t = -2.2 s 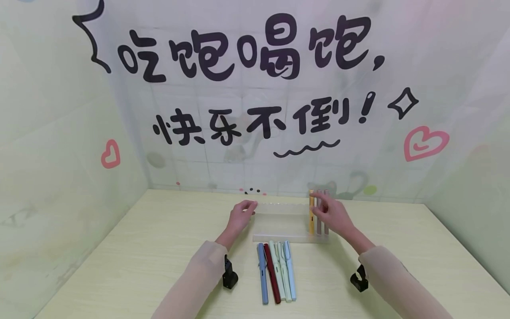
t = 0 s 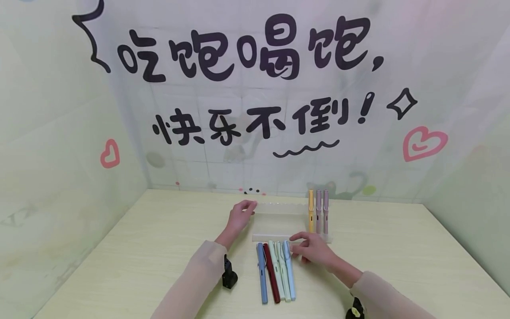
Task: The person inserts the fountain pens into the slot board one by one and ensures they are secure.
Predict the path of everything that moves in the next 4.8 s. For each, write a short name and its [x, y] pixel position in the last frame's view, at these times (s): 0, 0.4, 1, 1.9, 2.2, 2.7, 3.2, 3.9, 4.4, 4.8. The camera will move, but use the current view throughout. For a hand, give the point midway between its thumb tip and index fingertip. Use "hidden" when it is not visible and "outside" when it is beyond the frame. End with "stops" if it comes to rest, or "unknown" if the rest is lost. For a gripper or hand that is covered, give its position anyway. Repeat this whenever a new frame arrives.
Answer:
light blue fountain pen: [290, 270] [290, 270] [291, 271] [300, 277] [300, 277] [298, 267] [298, 259] [303, 245] [305, 236] [307, 228]
right hand: [282, 245] [280, 247] [279, 250] [279, 253] [280, 252] [281, 242] [283, 233] [289, 219] [293, 211] [295, 204]

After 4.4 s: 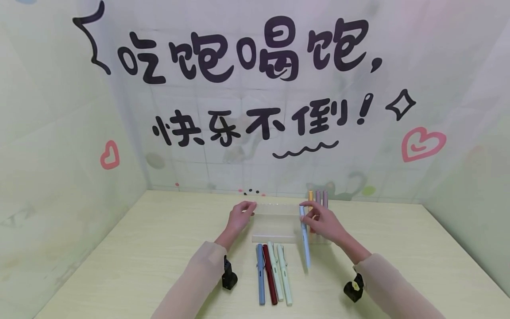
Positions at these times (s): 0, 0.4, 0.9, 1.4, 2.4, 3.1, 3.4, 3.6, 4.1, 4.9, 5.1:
light blue fountain pen: [305, 237] [307, 228] [308, 221] [309, 213] [307, 211] stops
right hand: [293, 211] [295, 205] [297, 198] [299, 190] [299, 192] [297, 196] [297, 196] [298, 196] [296, 196] [298, 196] [298, 200]

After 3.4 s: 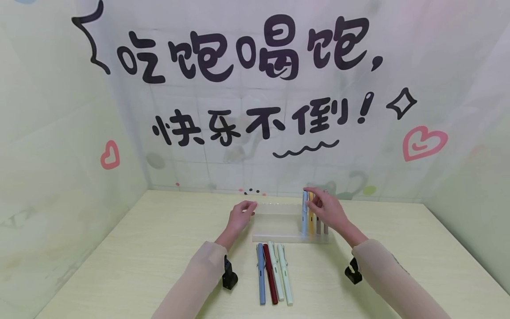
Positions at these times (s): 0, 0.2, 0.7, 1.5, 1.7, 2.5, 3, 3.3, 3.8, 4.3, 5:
pale green fountain pen: [285, 274] [285, 274] [285, 274] [285, 274] [285, 274] [285, 274] [285, 274] [285, 274] [285, 275] [293, 276] [298, 275]
right hand: [297, 196] [298, 196] [297, 195] [299, 195] [298, 199] [289, 222] [282, 238] [278, 246] [274, 250] [272, 255] [273, 254]

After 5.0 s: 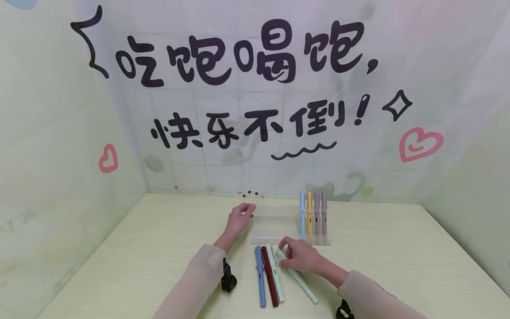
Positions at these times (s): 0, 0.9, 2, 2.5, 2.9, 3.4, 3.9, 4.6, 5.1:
pale green fountain pen: [297, 276] [297, 261] [301, 238] [302, 228] [303, 221] [302, 214] [300, 211] [297, 213] [296, 215]
right hand: [272, 256] [277, 236] [288, 211] [292, 202] [293, 196] [295, 190] [295, 188] [291, 193] [289, 196]

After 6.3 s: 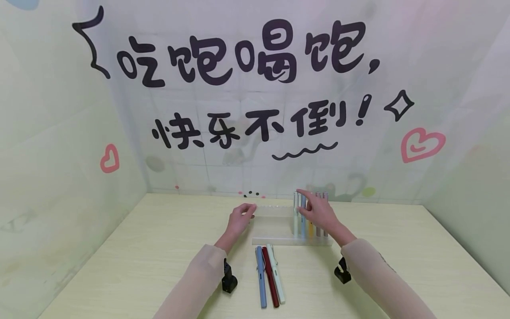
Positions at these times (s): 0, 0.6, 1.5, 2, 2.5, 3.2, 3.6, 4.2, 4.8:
whitish mint fountain pen: [277, 274] [277, 274] [277, 274] [277, 274] [277, 274] [277, 274] [277, 274] [282, 277] [289, 278]
right hand: [290, 199] [291, 198] [286, 215] [281, 226] [275, 235] [269, 249] [266, 253] [268, 256] [269, 261]

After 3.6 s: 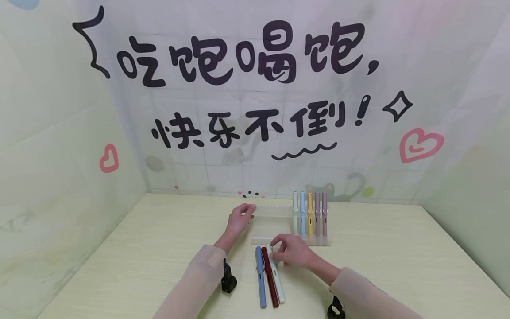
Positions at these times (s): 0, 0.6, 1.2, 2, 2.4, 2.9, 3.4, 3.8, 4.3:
whitish mint fountain pen: [276, 274] [280, 275] [287, 277] [293, 269] [291, 264] [290, 251] [290, 238] [291, 229] [292, 218]
right hand: [264, 251] [266, 254] [267, 259] [272, 253] [271, 243] [273, 230] [278, 217] [280, 208] [282, 197]

